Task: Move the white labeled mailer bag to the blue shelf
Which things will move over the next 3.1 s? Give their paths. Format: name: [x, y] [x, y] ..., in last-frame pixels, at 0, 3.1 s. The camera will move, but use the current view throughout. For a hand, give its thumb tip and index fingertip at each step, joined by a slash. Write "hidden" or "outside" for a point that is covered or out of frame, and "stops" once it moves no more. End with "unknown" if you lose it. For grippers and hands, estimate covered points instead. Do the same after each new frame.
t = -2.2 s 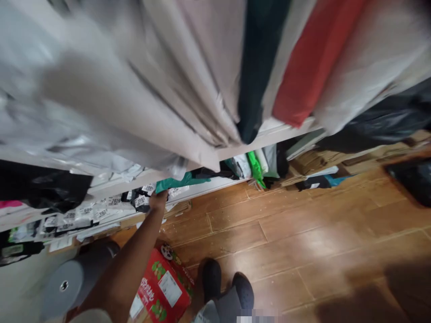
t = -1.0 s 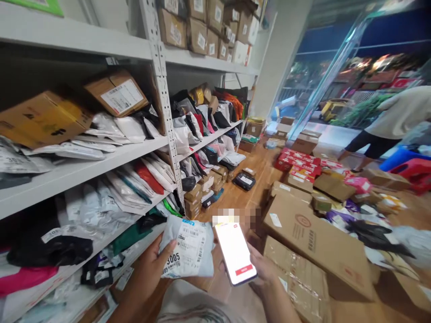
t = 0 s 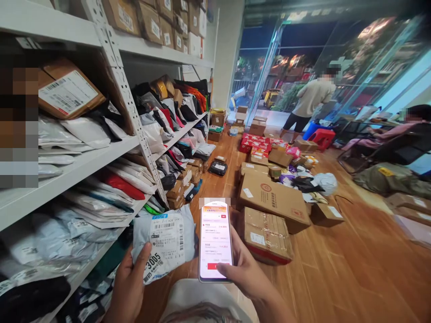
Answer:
white labeled mailer bag 3005: [164, 240] [195, 225]
smartphone: [215, 240] [201, 242]
left hand: [150, 241]/[147, 231] [184, 226]/[186, 220]
right hand: [219, 268]/[217, 221] [205, 272]/[200, 225]

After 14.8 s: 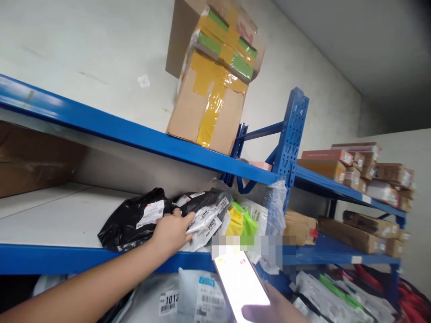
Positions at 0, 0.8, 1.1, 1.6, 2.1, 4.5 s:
white labeled mailer bag 3005: [202, 297] [196, 259] [207, 256] [230, 308] [229, 317] [174, 312]
smartphone: [241, 285] [222, 236] [237, 241] [275, 304] [275, 313] [215, 293]
flat white mailer 2005: [209, 214] [191, 216] [193, 218] [207, 218] [203, 218] [89, 203]
left hand: [187, 232]/[188, 219] [183, 223]/[183, 220] [186, 230]/[186, 217] [209, 239]/[212, 234] [210, 231]/[210, 232] [86, 225]/[94, 220]
right hand: [237, 311]/[224, 275] [212, 243]/[211, 223] [228, 247]/[226, 232] [267, 308]/[256, 286] [270, 322]/[253, 292] [213, 314]/[199, 276]

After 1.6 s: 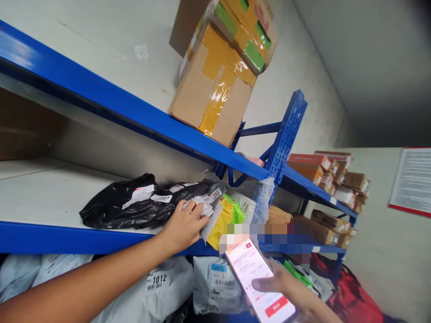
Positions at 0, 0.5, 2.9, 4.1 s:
white labeled mailer bag 3005: [218, 285] [216, 293] [165, 290] hidden
smartphone: [259, 282] [258, 289] [205, 273] [219, 284]
flat white mailer 2005: [202, 205] [197, 205] [72, 178] [47, 191]
black plastic mailer bag: [125, 204] [125, 204] [125, 204] [133, 167]
left hand: [201, 226]/[203, 221] [202, 218]/[202, 219] [71, 203]/[79, 199] [139, 172]/[137, 165]
right hand: [253, 285]/[242, 267] [254, 296]/[238, 272] [203, 291]/[190, 258] [207, 275]/[204, 283]

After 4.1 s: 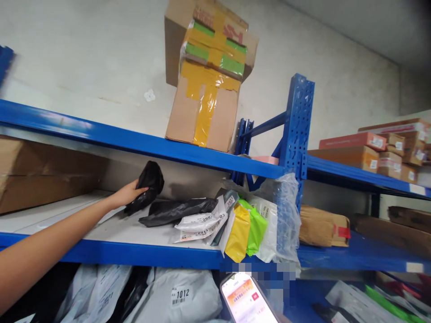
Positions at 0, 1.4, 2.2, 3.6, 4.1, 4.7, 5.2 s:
white labeled mailer bag 3005: hidden [178, 250] [172, 291] [179, 282] [193, 274] [190, 235] [199, 273]
smartphone: [249, 305] [209, 230] [204, 268] [214, 266] [232, 258] [221, 225] [231, 256]
black plastic mailer bag: [147, 187] [170, 201] stops
dark gray mailer bag: [176, 211] hidden [205, 200] [182, 213] [184, 206] [168, 199] [158, 203]
white mailer with black lettering: [201, 221] hidden [213, 214] [200, 212] [201, 220] [199, 220] [197, 221]
right hand: [232, 293]/[233, 303] [201, 235]/[197, 221] [200, 298]/[194, 237] [215, 288]/[205, 255] [240, 284]/[219, 249] [219, 225]/[215, 220] [237, 275]/[218, 252]

